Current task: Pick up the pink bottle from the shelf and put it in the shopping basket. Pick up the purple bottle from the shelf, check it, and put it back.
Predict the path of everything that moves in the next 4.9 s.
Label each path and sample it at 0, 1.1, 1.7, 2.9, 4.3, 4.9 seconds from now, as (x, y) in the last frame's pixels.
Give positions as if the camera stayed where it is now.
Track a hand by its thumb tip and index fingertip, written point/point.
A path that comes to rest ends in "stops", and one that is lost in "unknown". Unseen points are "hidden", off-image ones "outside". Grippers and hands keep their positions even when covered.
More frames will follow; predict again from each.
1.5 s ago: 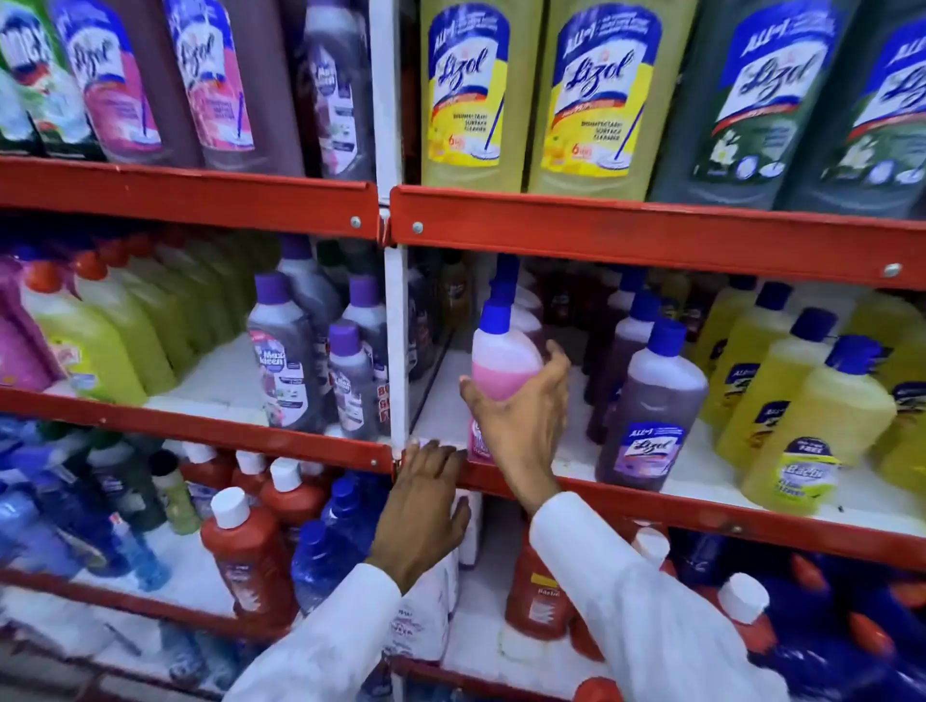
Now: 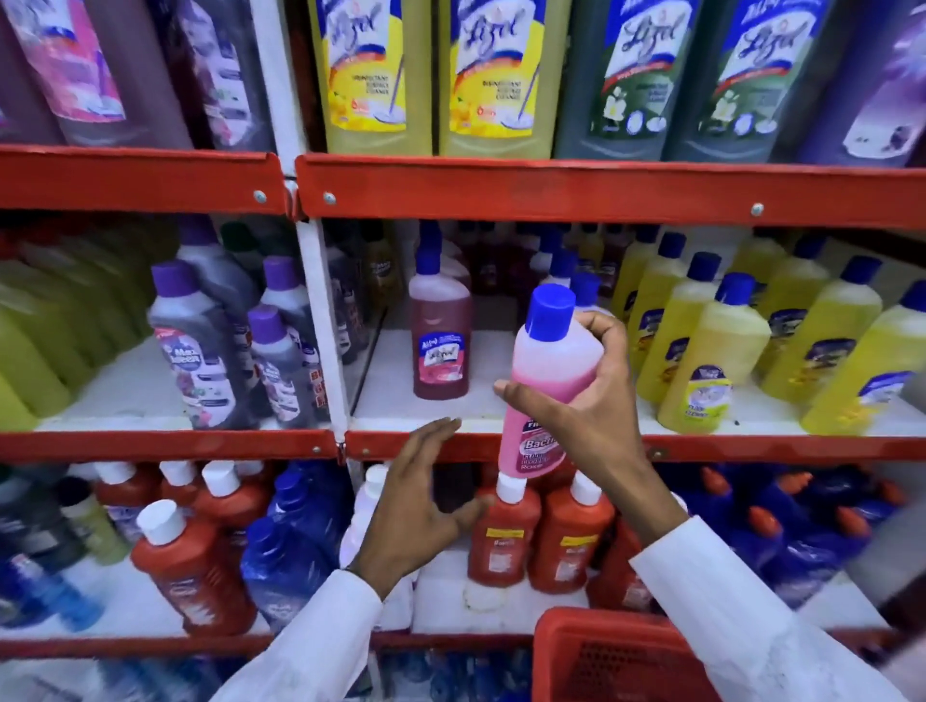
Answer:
pink bottle with blue cap: (547, 384) outside stops
purple Lizol bottle with blue cap: (574, 363) (574, 363) (574, 363) (666, 346) (603, 347) (579, 355)
left hand: (493, 495)/(463, 421) outside (612, 620)/(611, 594) (523, 468)/(521, 431) (519, 473)/(524, 425) (522, 470)/(526, 424)
right hand: (501, 384)/(568, 318) outside/(628, 695) (655, 626)/(632, 601) (709, 349)/(633, 288) (565, 338)/(638, 311) (543, 354)/(609, 321)

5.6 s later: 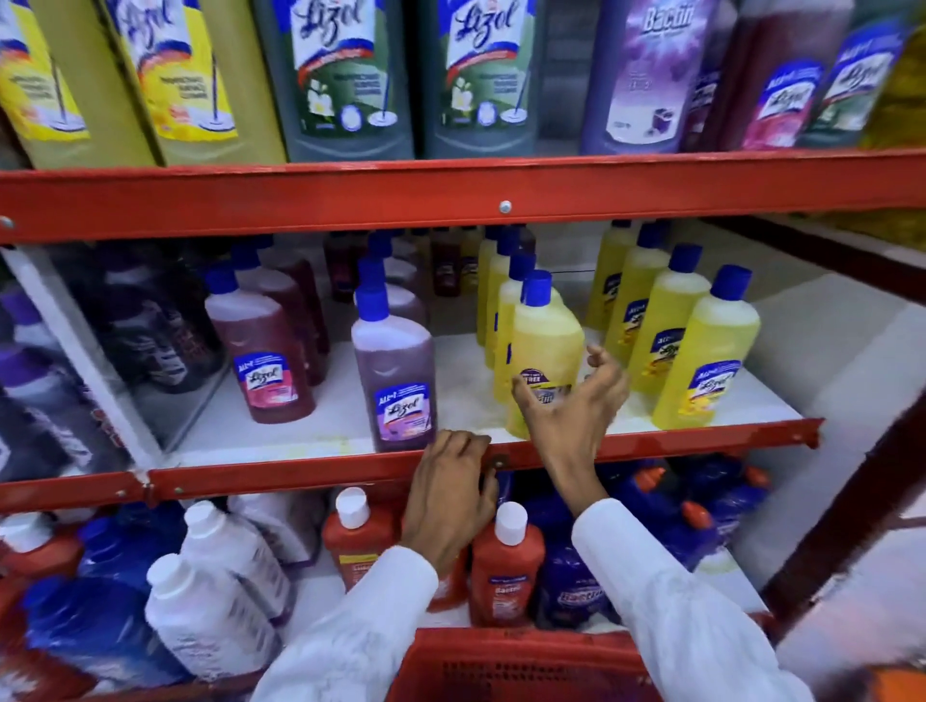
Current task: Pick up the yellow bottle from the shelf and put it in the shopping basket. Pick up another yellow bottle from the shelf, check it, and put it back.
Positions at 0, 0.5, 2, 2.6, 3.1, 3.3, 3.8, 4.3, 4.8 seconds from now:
yellow Bactin bottle with blue cap: (544, 359) (593, 341) (593, 654) outside outside outside hidden hidden hidden
yellow Lizol bottle with blue cap: (709, 352) (709, 352) (709, 352) (709, 352) (709, 352) (709, 352) (707, 352) (732, 352) (745, 357)
left hand: (489, 477)/(488, 442) (486, 476)/(492, 436) outside/(578, 656) outside (557, 689)/(587, 660) (587, 583)/(615, 563) (597, 480)/(599, 424) (588, 482)/(601, 426) (589, 489)/(603, 429)
right hand: (517, 378)/(588, 350) (560, 353)/(580, 323) (583, 676)/(594, 603) outside (624, 685)/(597, 655) (647, 578)/(624, 559) (667, 371)/(753, 353) (708, 355)/(715, 319) (732, 363)/(713, 314)

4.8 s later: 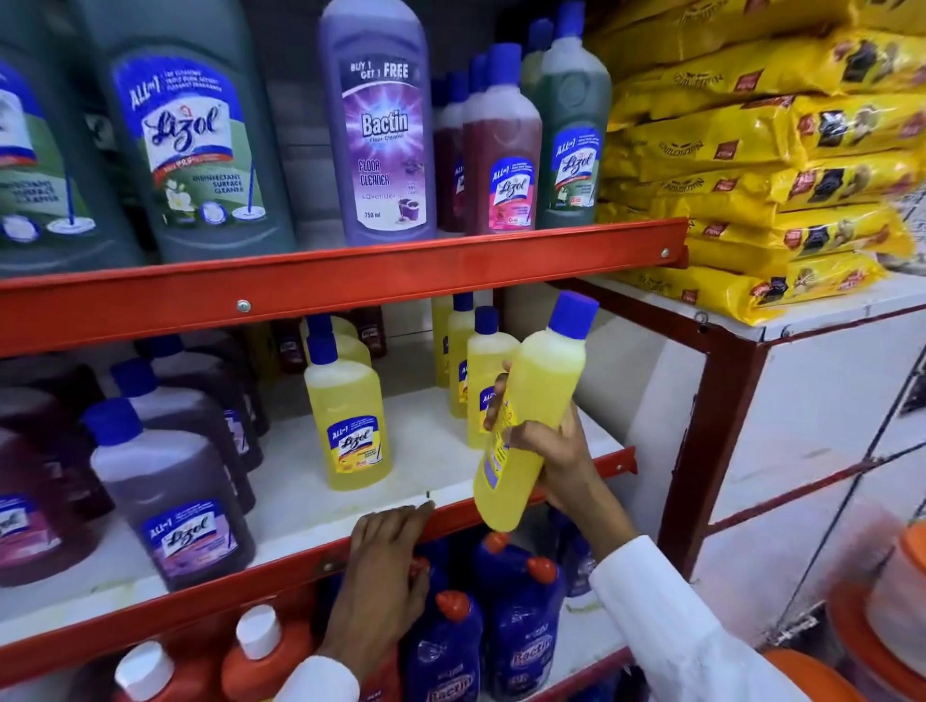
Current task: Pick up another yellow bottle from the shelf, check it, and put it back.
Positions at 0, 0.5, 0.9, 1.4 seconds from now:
yellow Lizol bottle with blue cap: (532, 414) (532, 399) (505, 405) (514, 407)
right hand: (503, 430)/(493, 380) (490, 399)/(558, 375) (468, 405)/(526, 384) (472, 414)/(536, 386)

